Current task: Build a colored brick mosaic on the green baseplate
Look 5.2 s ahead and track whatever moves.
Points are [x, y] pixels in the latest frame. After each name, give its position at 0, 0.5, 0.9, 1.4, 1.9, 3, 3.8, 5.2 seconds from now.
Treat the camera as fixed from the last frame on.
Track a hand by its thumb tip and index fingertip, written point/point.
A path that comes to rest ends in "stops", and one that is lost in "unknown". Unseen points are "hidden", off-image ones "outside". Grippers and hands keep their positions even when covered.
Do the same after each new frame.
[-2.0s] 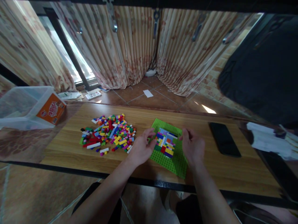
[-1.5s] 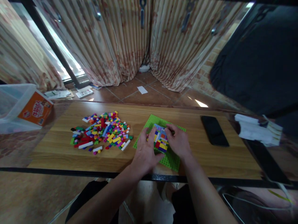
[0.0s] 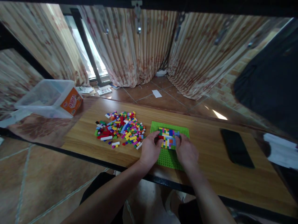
short white brick: hidden hidden hidden hidden [144, 121] [161, 128] stops
left hand: [161, 140]/[161, 133] [151, 132]/[154, 128] [119, 124]/[125, 119] [123, 124]/[127, 123] [143, 122]/[146, 122] [156, 125]/[160, 119] [158, 126]/[160, 121] [157, 132]/[162, 125]
right hand: [177, 136]/[178, 136] [176, 137]/[180, 138] [176, 138]/[179, 139] [176, 136]/[178, 139] [184, 128]/[180, 131] [165, 127]/[161, 127] [164, 128]/[160, 129] [165, 130]/[163, 131]

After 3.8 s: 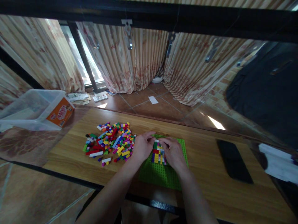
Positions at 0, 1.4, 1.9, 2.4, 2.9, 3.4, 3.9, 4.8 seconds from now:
long red brick: hidden hidden hidden hidden [136, 134] [157, 148] [159, 146] [163, 144]
left hand: [153, 139]/[156, 133] [152, 145]/[158, 137] [133, 133]/[135, 127] [113, 135]/[111, 136] [135, 137]/[136, 138] [156, 149]/[158, 150] [153, 145]/[158, 137] [157, 144]/[161, 139]
right hand: [160, 141]/[156, 142] [161, 143]/[159, 144] [161, 143]/[160, 143] [161, 142]/[159, 143] [167, 139]/[165, 136] [158, 148]/[154, 146] [170, 143]/[167, 142] [165, 144]/[163, 144]

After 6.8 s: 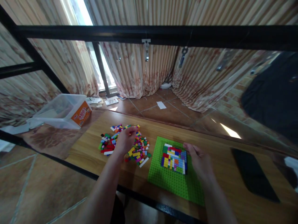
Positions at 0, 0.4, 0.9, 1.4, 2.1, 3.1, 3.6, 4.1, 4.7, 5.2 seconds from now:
long white brick: [144, 162] [144, 162] [152, 156] [161, 148] [186, 144] [183, 148] [185, 149] [186, 150] [183, 147] [183, 147]
left hand: [135, 132]/[139, 132] [143, 149]/[147, 148] [145, 162]/[144, 164] [160, 150]/[161, 152] [170, 145]/[175, 138] [176, 147]/[181, 143] [178, 146]/[179, 151] [177, 147]/[179, 152] [158, 132]/[160, 131] [143, 147]/[148, 147]
right hand: [187, 145]/[182, 145] [189, 143]/[186, 144] [191, 143]/[187, 144] [189, 144]/[184, 143] [190, 147]/[186, 145] [186, 151]/[181, 151] [185, 151]/[181, 150] [185, 151]/[182, 151] [178, 164]/[181, 144] [177, 169]/[176, 146]

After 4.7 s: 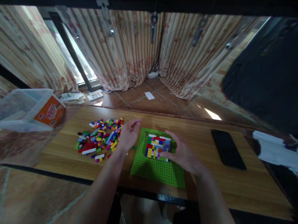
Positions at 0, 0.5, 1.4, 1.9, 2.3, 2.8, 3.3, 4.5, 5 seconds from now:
small light blue brick: hidden hidden [139, 137] [147, 144] [151, 147] [155, 142] [157, 132] stops
small pink brick: hidden hidden [137, 137] [145, 145] [150, 147] [149, 146] hidden hidden hidden
left hand: [139, 123]/[142, 122] [125, 141]/[131, 140] [139, 140]/[141, 138] [151, 149]/[149, 144] [154, 149]/[151, 148] [152, 145]/[149, 145] [134, 139]/[138, 142] stops
right hand: [161, 153]/[164, 132] [162, 157]/[159, 135] [157, 142]/[157, 132] [147, 146]/[146, 145] [150, 149]/[150, 149] [155, 144]/[153, 138] [159, 133]/[157, 131] [158, 133]/[156, 131] [159, 133]/[154, 134]

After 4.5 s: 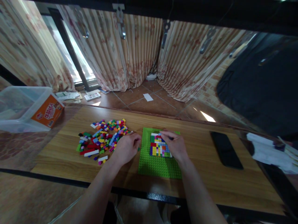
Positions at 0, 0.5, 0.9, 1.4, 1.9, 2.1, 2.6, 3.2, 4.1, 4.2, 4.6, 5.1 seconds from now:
left hand: [138, 141]/[141, 144] [138, 142]/[141, 145] [138, 142]/[141, 144] [138, 142]/[142, 144] [138, 142]/[141, 145] [138, 142]/[141, 145] [139, 142]/[142, 145] [143, 142]/[146, 142] [123, 135]/[129, 133] [122, 134]/[129, 134] [120, 133]/[126, 132] [113, 130]/[118, 130]
right hand: [161, 135]/[159, 133] [163, 135]/[158, 135] [162, 134]/[157, 137] [165, 138]/[157, 139] [170, 133]/[164, 131] [162, 135]/[159, 137] [160, 136]/[158, 141] [182, 129]/[176, 132] [140, 151]/[138, 149] [138, 152]/[137, 150] [136, 150]/[136, 150] [125, 153]/[124, 151]

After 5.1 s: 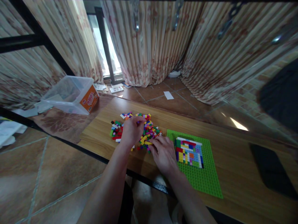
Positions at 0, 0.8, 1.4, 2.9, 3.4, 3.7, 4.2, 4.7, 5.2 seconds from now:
yellow brick: [149, 143] [194, 136] [203, 146] hidden hidden hidden hidden hidden hidden
left hand: [142, 122]/[147, 123] [153, 125]/[158, 127] [171, 139]/[176, 141] [176, 144]/[179, 139] [174, 142]/[177, 136] [159, 126]/[160, 120] [143, 133]/[145, 133] [143, 139]/[143, 137] [158, 132]/[158, 134]
right hand: [151, 145]/[149, 143] [196, 138]/[194, 138] [205, 148]/[205, 150] [197, 145]/[195, 146] [197, 146]/[194, 146] [194, 149]/[196, 138] [182, 156]/[184, 138] [188, 151]/[190, 138] [202, 142]/[199, 136]

